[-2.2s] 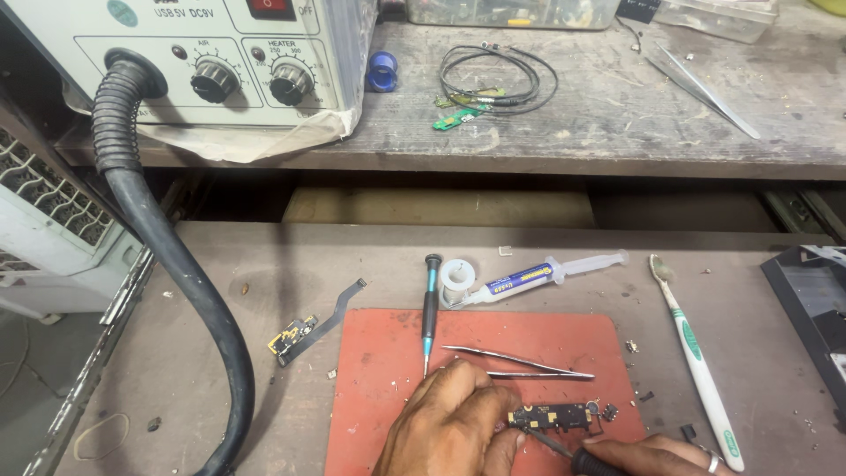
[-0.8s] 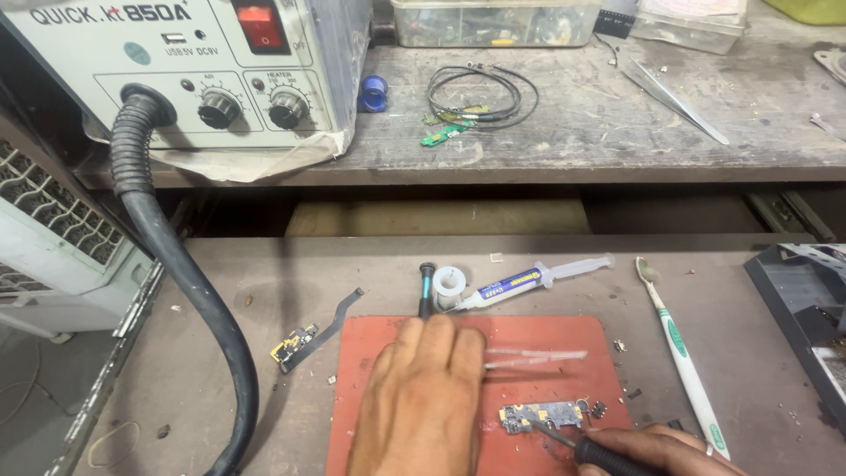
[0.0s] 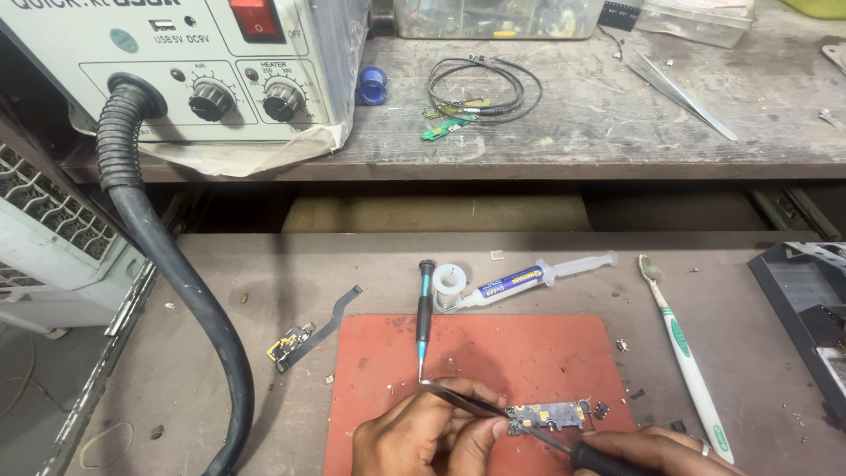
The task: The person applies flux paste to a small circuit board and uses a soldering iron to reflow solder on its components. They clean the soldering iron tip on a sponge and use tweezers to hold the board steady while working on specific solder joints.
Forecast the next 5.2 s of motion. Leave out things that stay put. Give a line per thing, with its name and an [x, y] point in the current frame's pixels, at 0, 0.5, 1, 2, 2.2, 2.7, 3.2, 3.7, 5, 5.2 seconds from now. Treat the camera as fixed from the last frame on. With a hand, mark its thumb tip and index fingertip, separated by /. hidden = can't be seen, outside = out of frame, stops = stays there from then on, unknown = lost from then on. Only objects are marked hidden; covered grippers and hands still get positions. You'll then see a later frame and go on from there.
dark metal tweezers: [465, 401] [467, 400] [471, 402] [475, 412] [477, 412] [477, 414] [474, 412] [476, 411] [481, 417] [481, 417]
right hand: outside/[603, 441] [605, 474]/[591, 436] outside/[594, 441] outside/[599, 444] outside/[594, 446] outside/[594, 447] outside/[596, 447] outside/[590, 441] outside/[625, 452] outside/[624, 451]

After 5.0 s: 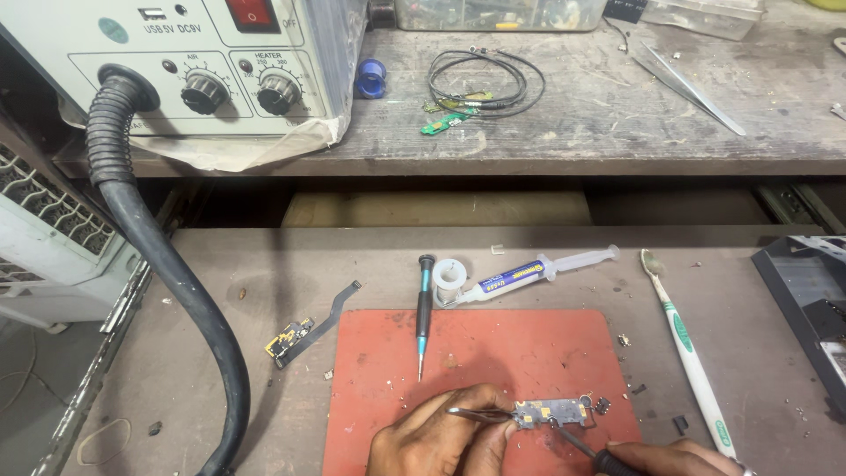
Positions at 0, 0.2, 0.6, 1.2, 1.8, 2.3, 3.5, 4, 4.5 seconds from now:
dark metal tweezers: [481, 415] [481, 415] [481, 414] [483, 416] [483, 418] [486, 416] [472, 412] [472, 410] [477, 393]
blue and black soldering iron: [612, 464] [612, 464] [613, 463] [621, 461] [617, 460] [637, 472] outside outside outside
left hand: [502, 425]/[497, 407] [504, 426]/[498, 407] [502, 426]/[498, 407] [505, 426]/[501, 407] [507, 425]/[502, 409] [502, 424]/[498, 402] [495, 420]/[494, 400] [497, 421]/[497, 404] [497, 413]/[502, 390]
right hand: outside/[625, 449] [619, 474]/[624, 448] [618, 473]/[622, 448] [621, 470]/[624, 444] [611, 466]/[622, 441] [607, 462]/[628, 440] [604, 468]/[616, 445] [605, 468]/[618, 444] [607, 462]/[613, 433]

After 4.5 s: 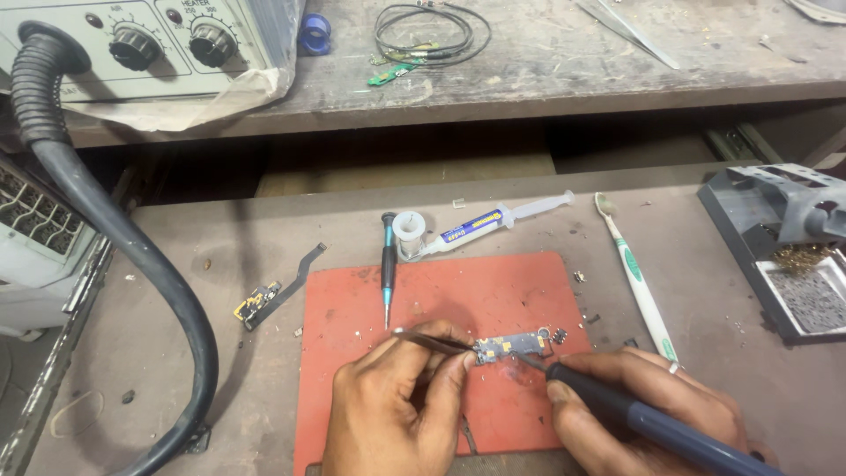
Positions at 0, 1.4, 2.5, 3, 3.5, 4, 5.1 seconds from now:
dark metal tweezers: [434, 341] [417, 334] [429, 340] [438, 346] [448, 355] stops
blue and black soldering iron: [632, 414] [662, 418] [660, 423] [652, 420] stops

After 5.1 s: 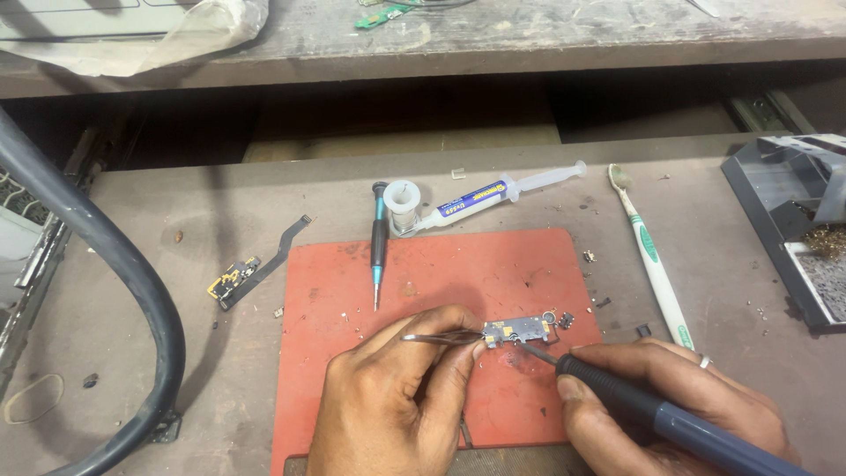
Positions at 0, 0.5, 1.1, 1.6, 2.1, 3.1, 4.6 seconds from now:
blue and black soldering iron: [656, 414] [646, 408] [645, 407] [644, 406] [646, 405] [611, 408] [613, 406]
left hand: [463, 347]/[466, 322] [468, 345]/[471, 332] stops
right hand: [575, 389]/[587, 366] [575, 388]/[588, 362] [577, 388]/[591, 362] [581, 385]/[590, 361] [582, 382]/[605, 357] [550, 397]/[558, 363] [548, 387]/[557, 358]

